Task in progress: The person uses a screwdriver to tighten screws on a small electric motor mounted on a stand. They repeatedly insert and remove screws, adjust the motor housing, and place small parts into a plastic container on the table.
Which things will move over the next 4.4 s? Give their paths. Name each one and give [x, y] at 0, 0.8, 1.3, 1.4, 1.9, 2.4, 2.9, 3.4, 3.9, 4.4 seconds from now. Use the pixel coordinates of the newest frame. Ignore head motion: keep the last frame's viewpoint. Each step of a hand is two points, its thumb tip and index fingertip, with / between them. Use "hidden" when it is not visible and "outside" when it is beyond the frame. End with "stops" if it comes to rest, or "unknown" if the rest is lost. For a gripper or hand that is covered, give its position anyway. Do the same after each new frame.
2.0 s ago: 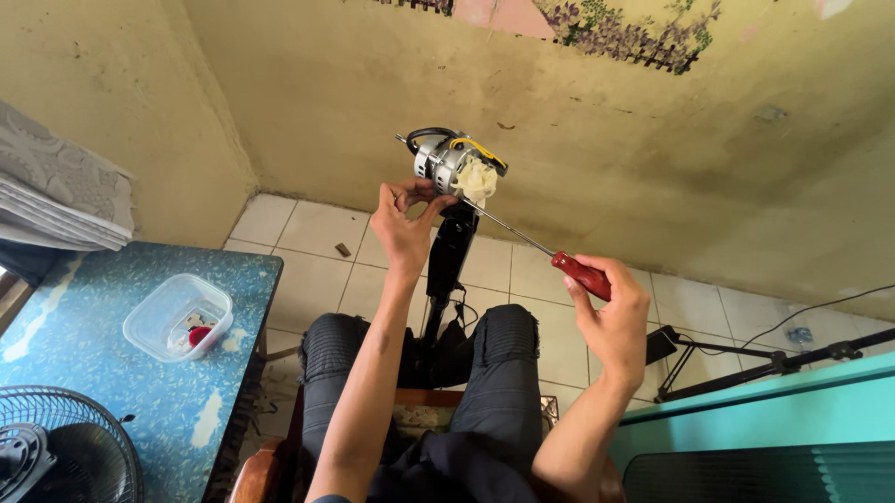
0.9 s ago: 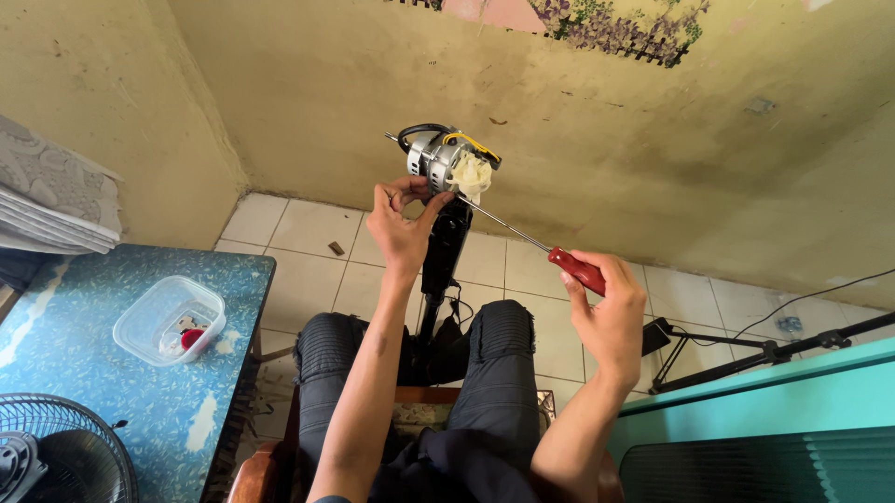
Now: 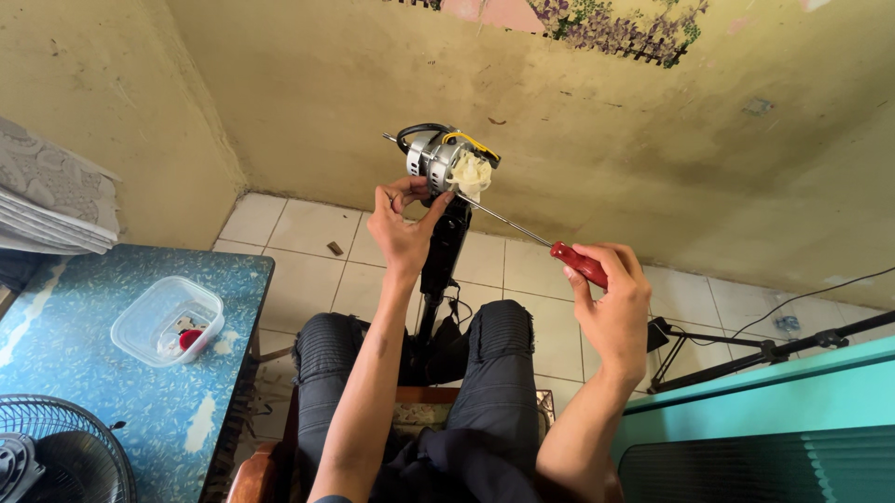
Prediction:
red-handled screwdriver: [554, 247] [540, 256] [530, 260] stops
right hand: [569, 267]/[580, 246] [557, 273]/[573, 260] [548, 287]/[571, 269] [549, 290]/[575, 274] [548, 291]/[572, 273] [544, 288]/[566, 271] [540, 290]/[569, 278] [553, 283]/[572, 269] [541, 296]/[578, 270] [543, 290]/[570, 275]

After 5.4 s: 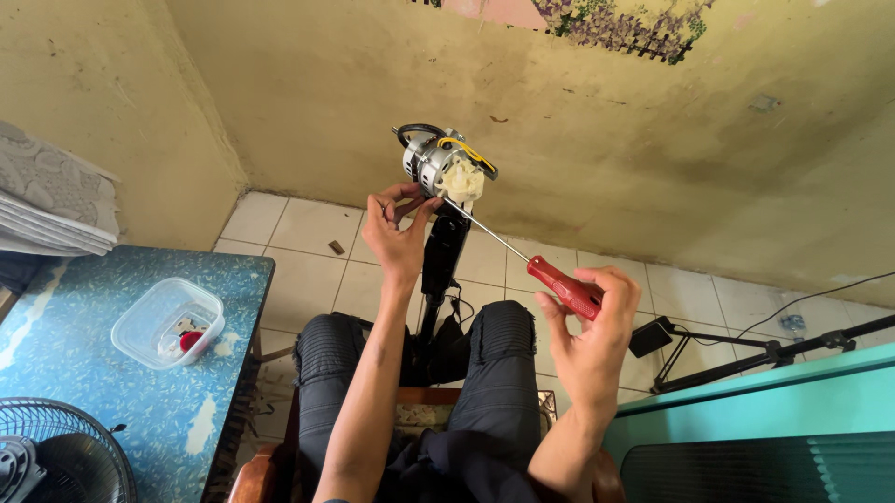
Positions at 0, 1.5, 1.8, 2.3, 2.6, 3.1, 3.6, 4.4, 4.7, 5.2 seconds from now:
red-handled screwdriver: [530, 263] [530, 267] [530, 269] [510, 271] [484, 282] [496, 280] [502, 281] [514, 276] stops
right hand: [545, 297]/[582, 275] [538, 285]/[548, 265] [533, 277]/[543, 278] [510, 284]/[524, 275] [479, 295]/[500, 277] [484, 292]/[515, 276] [497, 287]/[513, 291] [511, 286]/[525, 281] stops

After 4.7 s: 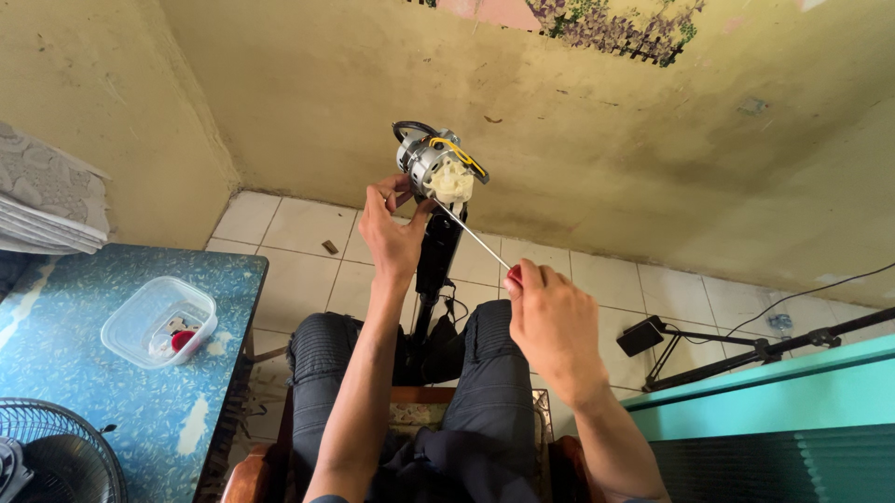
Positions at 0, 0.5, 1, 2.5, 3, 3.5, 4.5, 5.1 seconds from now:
red-handled screwdriver: [509, 270] [506, 267] [515, 262] [506, 272] [500, 275] [497, 277] [467, 290] [419, 290]
silver electric fan motor: [434, 165] [429, 161] [431, 160] [430, 161] [432, 159] [430, 162] [414, 145] [414, 145]
left hand: [429, 198]/[396, 205] [425, 195]/[394, 202] [430, 194]/[398, 201] [431, 194]/[397, 198] [430, 196]/[399, 198] [428, 197]/[400, 201] [356, 221]/[377, 234] [351, 221]/[364, 208]
right hand: [511, 280]/[523, 273] [508, 280]/[518, 270] [510, 280]/[528, 271] [501, 294]/[515, 271] [489, 281]/[499, 286] [490, 287]/[495, 283] [459, 304]/[454, 292] [411, 303]/[408, 291]

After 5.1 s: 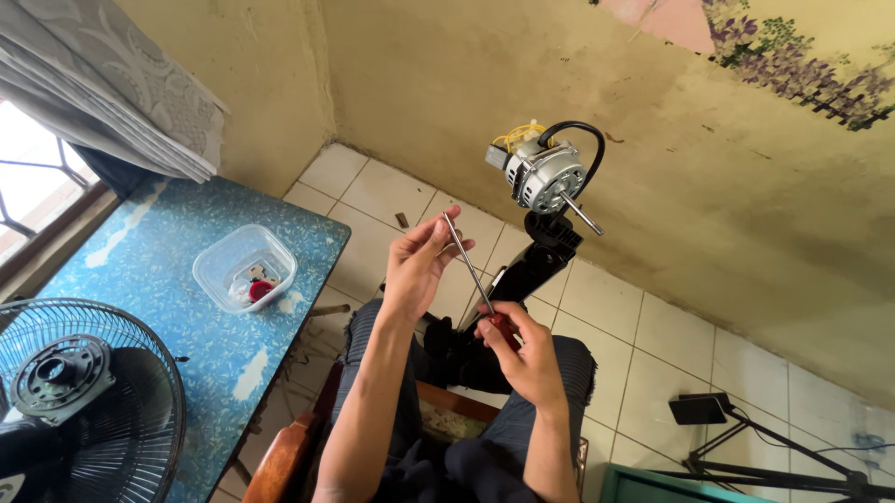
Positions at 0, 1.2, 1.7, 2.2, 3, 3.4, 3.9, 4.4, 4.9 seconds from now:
red-handled screwdriver: [492, 313] [481, 311] [484, 310] [485, 310] [438, 298] [421, 292] [426, 320] [416, 325] [405, 330]
silver electric fan motor: [543, 173] [543, 173] [543, 173] [543, 173] [543, 173] [534, 175] [522, 189] [517, 184] [532, 182]
left hand: [440, 226]/[454, 214] [432, 220]/[447, 222] [435, 219]/[450, 222] [437, 220]/[452, 222] [455, 217]/[465, 215] [467, 222]/[473, 226] [493, 252]/[499, 256] [496, 238]/[499, 242] [478, 249]/[484, 251]
right hand: [482, 325]/[481, 311] [472, 325]/[467, 310] [475, 324]/[470, 309] [477, 323]/[472, 306] [498, 289]/[514, 267] [500, 181]/[540, 146] [547, 203]/[554, 168] [527, 214]/[533, 185] [500, 254]/[499, 237]

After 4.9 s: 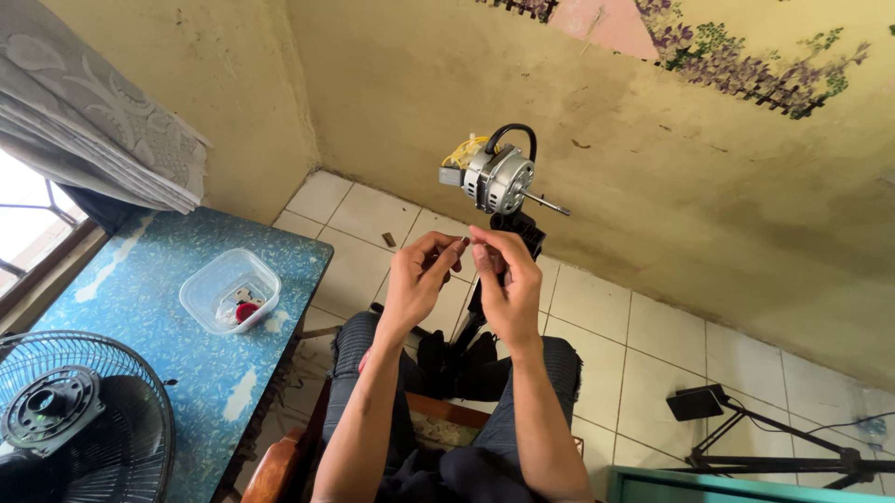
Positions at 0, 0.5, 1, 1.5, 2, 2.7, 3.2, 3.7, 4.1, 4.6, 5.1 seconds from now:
red-handled screwdriver: [392, 327] [372, 309] [341, 302] [393, 309] [370, 282] [363, 274] [341, 278] [348, 286] [377, 314] [454, 292] [462, 288]
silver electric fan motor: [495, 177] [495, 177] [495, 177] [495, 177] [495, 177] [495, 177] [495, 177] [494, 182] [505, 192] [514, 192] [514, 182]
left hand: [456, 246]/[462, 249] [453, 260]/[460, 248] [439, 264]/[454, 228] [448, 281]/[447, 284] [462, 269]/[467, 250] [455, 259]/[469, 237] [417, 225]/[424, 203] [421, 232]/[426, 210] [458, 272]/[468, 251] [513, 263]/[523, 239] [514, 250]/[522, 229]
right hand: [475, 249]/[473, 232] [468, 247]/[467, 241] [462, 264]/[459, 257] [477, 259]/[473, 256] [482, 262]/[490, 248] [479, 251]/[481, 237] [433, 186]/[478, 145] [448, 199]/[471, 179] [513, 244]/[518, 207] [549, 222]/[559, 220] [525, 246]/[538, 229]

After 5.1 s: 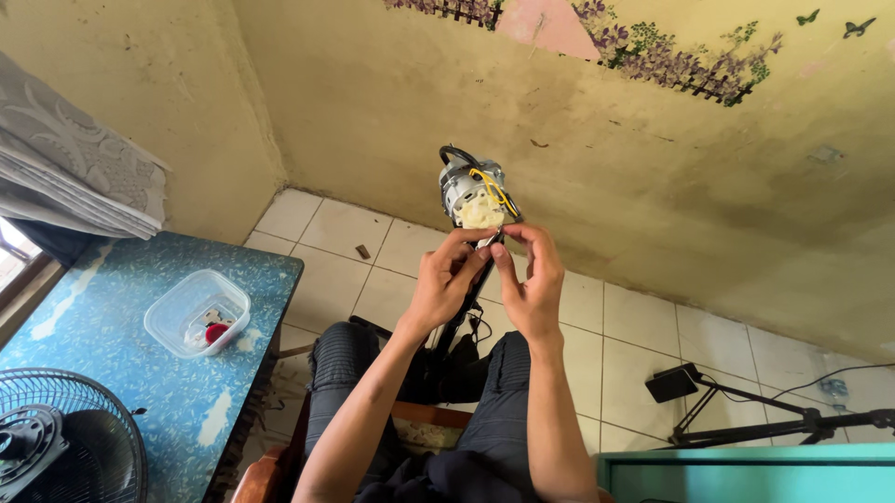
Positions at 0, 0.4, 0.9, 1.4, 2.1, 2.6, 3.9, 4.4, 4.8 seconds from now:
red-handled screwdriver: [436, 292] [436, 292] [433, 296] [429, 300] [434, 305] [446, 292] [489, 265] [505, 280] [526, 287]
silver electric fan motor: [474, 193] [474, 193] [474, 193] [474, 193] [474, 193] [474, 193] [464, 176] [469, 182] [477, 189]
left hand: [485, 252]/[491, 230] [482, 250]/[488, 230] [478, 250]/[483, 228] [472, 254]/[475, 226] [452, 243]/[457, 209] [437, 229]/[429, 199] [431, 147]/[437, 154] [462, 241]/[463, 232] [503, 248]/[504, 233]
right hand: [494, 246]/[506, 230] [484, 259]/[499, 229] [489, 239]/[493, 226] [487, 239]/[484, 229] [467, 269]/[457, 258] [441, 300]/[435, 289] [464, 239]/[470, 225] [475, 256]/[481, 250] [502, 254]/[506, 248]

